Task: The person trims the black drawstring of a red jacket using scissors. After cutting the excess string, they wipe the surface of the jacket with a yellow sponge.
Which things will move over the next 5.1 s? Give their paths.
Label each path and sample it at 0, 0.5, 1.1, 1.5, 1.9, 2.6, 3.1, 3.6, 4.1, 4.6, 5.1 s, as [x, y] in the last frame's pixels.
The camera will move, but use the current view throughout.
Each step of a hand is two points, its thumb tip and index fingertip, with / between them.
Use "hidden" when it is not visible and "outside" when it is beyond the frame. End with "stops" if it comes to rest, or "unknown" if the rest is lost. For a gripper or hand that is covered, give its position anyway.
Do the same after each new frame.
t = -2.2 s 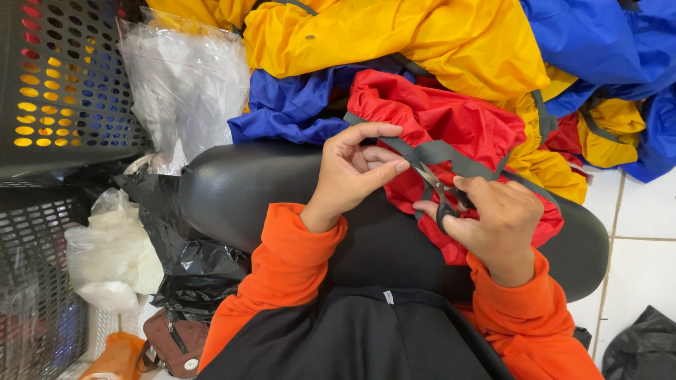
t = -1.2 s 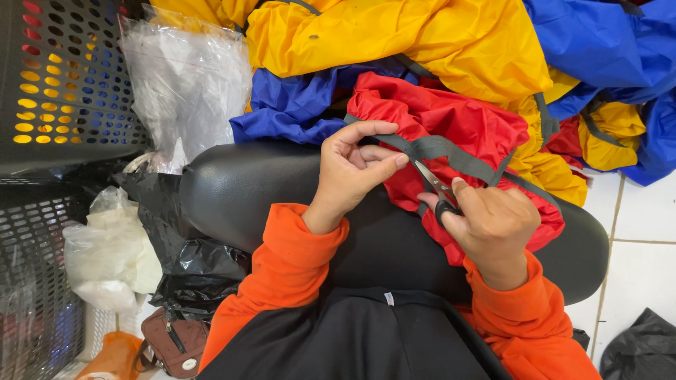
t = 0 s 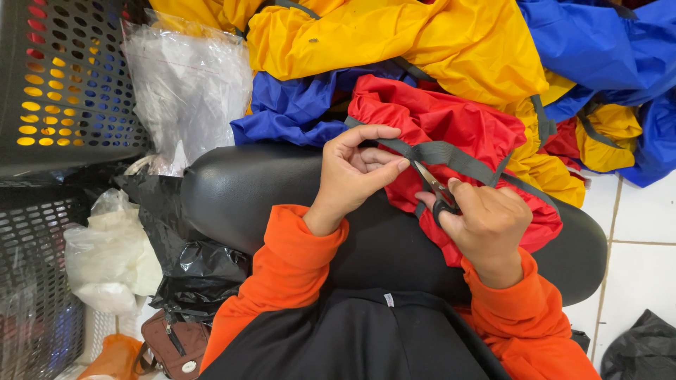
red fabric cover (jacket) with dark strap: [449, 145] [449, 146] [450, 146] [450, 145] [449, 145] [449, 167] [462, 197] [460, 198] [437, 213] [435, 217] [429, 236]
black-handled scissors: [437, 192] [436, 192] [437, 192] [436, 191] [437, 190] [483, 202] [656, 312] [510, 287] [500, 287] [491, 287] [491, 287]
left hand: [402, 165]/[395, 131] [403, 167]/[397, 132] [405, 171]/[400, 136] [406, 171]/[402, 138] [407, 173]/[403, 140] [412, 189]/[407, 157] [402, 196]/[413, 185] [376, 259]/[395, 242] [355, 247]/[341, 223] [339, 174]/[319, 158] [273, 244]/[272, 228]
right hand: [425, 188]/[453, 185] [420, 189]/[452, 183] [421, 190]/[454, 183] [419, 189]/[452, 184] [417, 192]/[453, 182] [453, 206]/[489, 195] [620, 304]/[668, 345] [502, 282]/[517, 297] [495, 292]/[504, 298] [592, 276]/[606, 260] [581, 277]/[601, 258]

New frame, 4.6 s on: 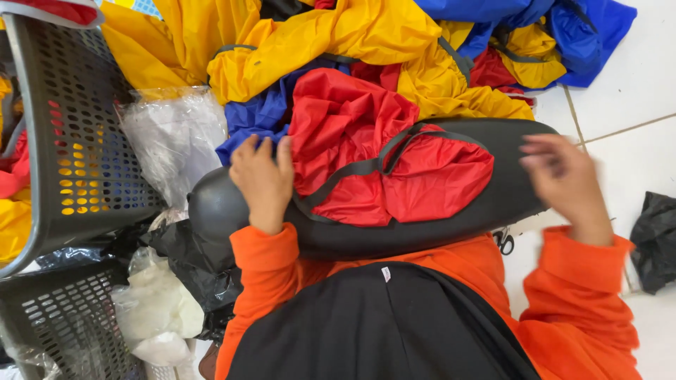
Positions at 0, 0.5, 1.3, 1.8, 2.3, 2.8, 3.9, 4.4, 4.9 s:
red fabric cover (jacket) with dark strap: [378, 156] [369, 164] [408, 162] [408, 157] [368, 148] [364, 171] [335, 141] [337, 165] [336, 166]
left hand: [287, 144]/[271, 141] [247, 206]/[242, 193] [249, 170]/[249, 154] [209, 159]/[214, 146] [165, 232]/[165, 229] [170, 258]/[165, 255] [158, 189]/[168, 198] [178, 186]/[180, 182] [172, 212]/[186, 208]
right hand: [535, 164]/[536, 144] [520, 164]/[526, 141] unknown

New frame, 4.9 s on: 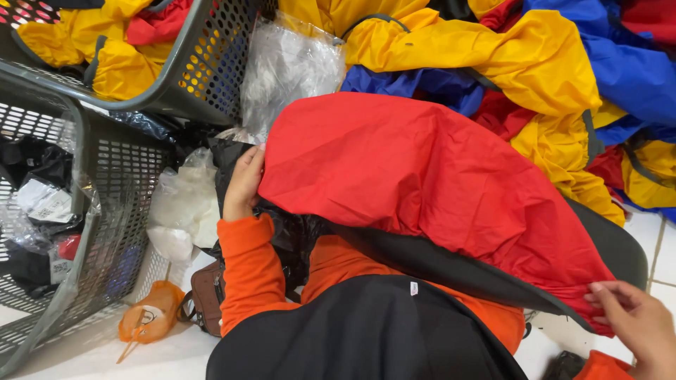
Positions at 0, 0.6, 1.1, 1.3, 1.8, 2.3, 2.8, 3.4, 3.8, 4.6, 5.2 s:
red fabric cover (jacket) with dark strap: [428, 185] [441, 194] [451, 218] [456, 226] [471, 217] [454, 212] [442, 223] [479, 223] [498, 221] [498, 221] [463, 217]
yellow sponge: hidden hidden hidden hidden hidden hidden hidden hidden outside [661, 290] [598, 258]
left hand: [264, 147]/[275, 149] [441, 240]/[451, 189] [450, 289]/[452, 289] [442, 300]/[446, 297] [491, 285]/[532, 253] [499, 281]/[509, 270] [489, 318]/[486, 314] [443, 191]/[443, 155] [446, 220]/[457, 174] [471, 245]/[477, 230] [451, 177]/[473, 159]
right hand: [596, 289]/[592, 291] [608, 305]/[604, 307] [636, 305]/[595, 287] [612, 309]/[594, 290] outside [662, 282]/[644, 268] [609, 302]/[602, 294] [600, 313]/[613, 314] outside [648, 289]/[669, 272] [591, 252]/[605, 238]

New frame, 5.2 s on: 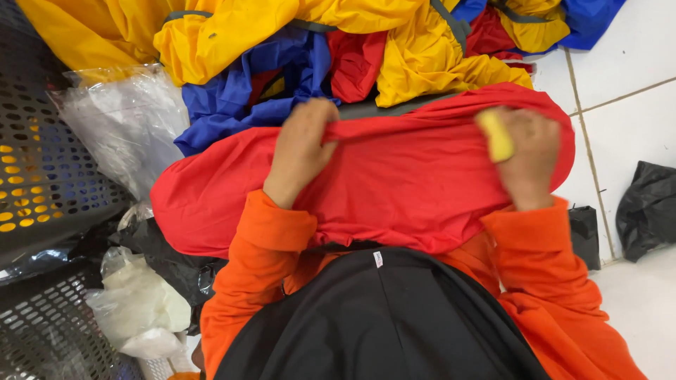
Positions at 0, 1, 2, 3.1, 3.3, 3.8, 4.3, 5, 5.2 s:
yellow sponge: [496, 135] [417, 174] [571, 142] [525, 130] [588, 95] [387, 117] [267, 196] [315, 150] [243, 199]
left hand: [331, 143]/[336, 116] [360, 171]/[353, 120] [360, 161]/[353, 116] [358, 163]/[352, 118] [352, 173]/[348, 131] [229, 176]/[185, 158] [175, 169]/[164, 169] [206, 183]/[166, 189] [208, 180]/[180, 173]
right hand: [489, 133]/[492, 114] [416, 160]/[407, 149] [570, 131]/[570, 128] [535, 130]/[533, 105] [581, 109]/[591, 80] [385, 111]/[380, 101] [277, 232]/[240, 195] [315, 165]/[301, 138] [253, 219]/[228, 211]

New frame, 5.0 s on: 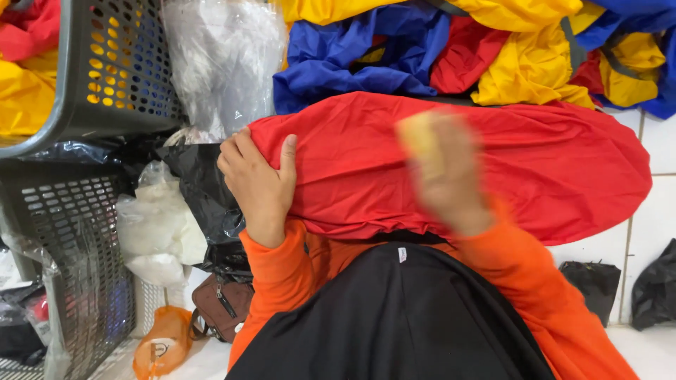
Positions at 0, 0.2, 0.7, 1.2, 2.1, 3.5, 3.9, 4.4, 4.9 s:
yellow sponge: [421, 142] [326, 166] [551, 158] [645, 186] [533, 177] [521, 192] outside [618, 145] [493, 204]
left hand: [295, 139]/[251, 130] [297, 136]/[269, 119] [384, 161]/[367, 122] [489, 227]/[497, 173] [486, 197]/[485, 186] [493, 210]/[486, 211] [492, 212]/[500, 191] [483, 193]/[482, 193] [456, 155]/[456, 156]
right hand: [413, 157]/[415, 126] [326, 189]/[309, 173] [540, 176]/[558, 149] [615, 196]/[630, 170] [526, 188]/[527, 162] [507, 202]/[514, 175] [660, 214]/outside [607, 157]/[610, 139] [492, 215]/[489, 206]

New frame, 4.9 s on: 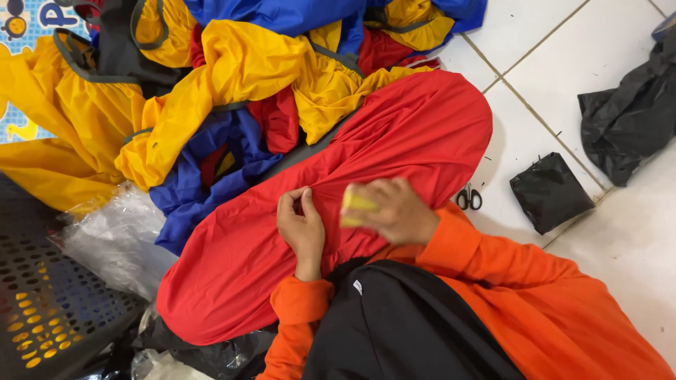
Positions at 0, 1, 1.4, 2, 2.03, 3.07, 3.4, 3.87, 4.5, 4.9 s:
yellow sponge: [357, 206] [296, 151] [241, 265] [169, 234] [173, 224] [318, 240] [423, 130] [333, 234] [465, 97] [341, 199]
left hand: [309, 191]/[310, 191] [347, 241]/[344, 242] [205, 328]/[176, 307] [166, 311]/[144, 314] [167, 307]/[142, 314] [278, 235]/[245, 222] [277, 231]/[250, 217] [273, 231]/[247, 216] [268, 228]/[241, 215] [269, 228]/[242, 214]
right hand: [362, 215]/[356, 209] [304, 168]/[291, 159] [251, 271]/[241, 269] [182, 247]/[165, 237] [183, 234]/[162, 224] [334, 257]/[308, 235] [441, 147]/[423, 119] [346, 230]/[346, 237] [472, 125]/[457, 96] [356, 204]/[335, 199]

